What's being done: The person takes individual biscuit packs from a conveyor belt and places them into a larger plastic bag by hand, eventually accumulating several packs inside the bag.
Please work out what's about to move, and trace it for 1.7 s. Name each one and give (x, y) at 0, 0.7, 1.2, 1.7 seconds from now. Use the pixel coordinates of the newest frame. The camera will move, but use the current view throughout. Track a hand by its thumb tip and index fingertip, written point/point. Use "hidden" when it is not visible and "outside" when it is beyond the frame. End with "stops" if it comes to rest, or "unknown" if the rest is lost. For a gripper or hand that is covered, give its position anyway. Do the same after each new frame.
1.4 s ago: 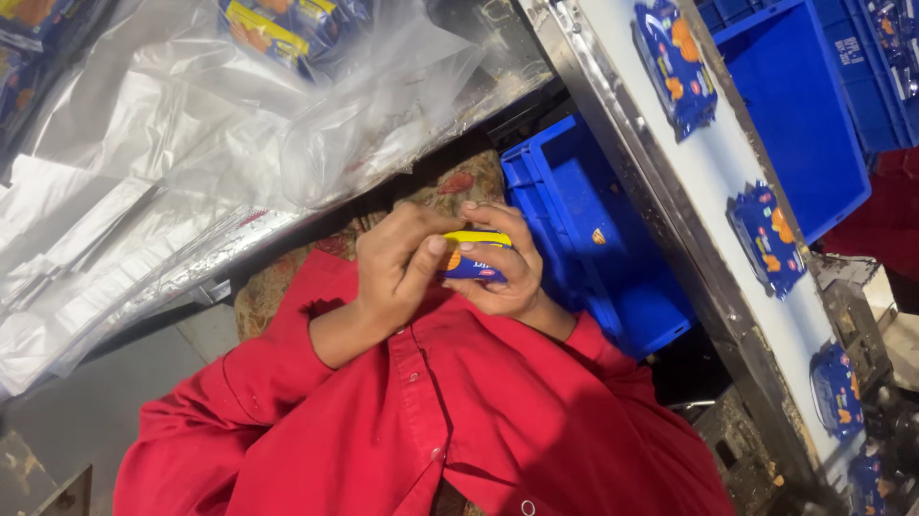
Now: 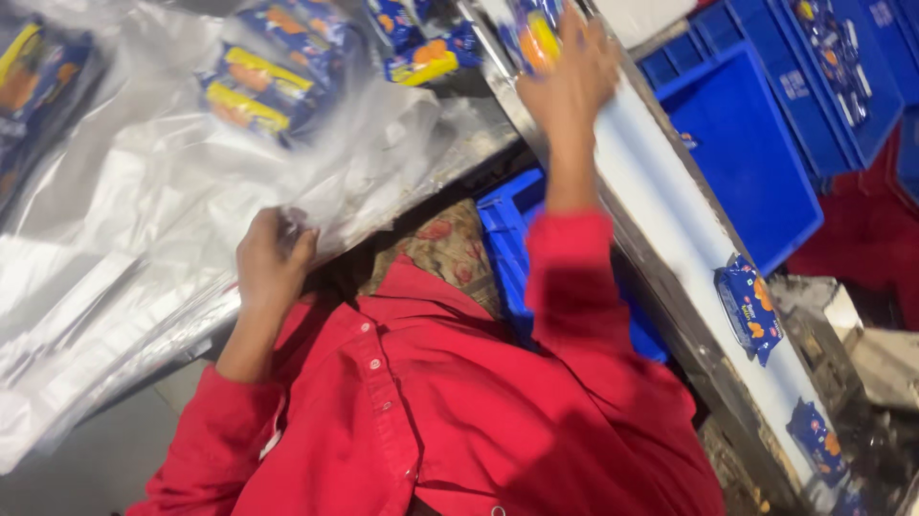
blue and yellow biscuit pack: (537, 40) (229, 145) (205, 128) (205, 128)
clear plastic bag being filled with biscuit packs: (316, 122) (284, 115) (286, 130) (304, 105)
left hand: (310, 227)/(286, 212) (308, 252)/(306, 235) (316, 260)/(325, 242) (287, 217)/(280, 213)
right hand: (530, 73)/(567, 17) (240, 193)/(226, 145) (287, 182)/(255, 117) (528, 137)/(553, 107)

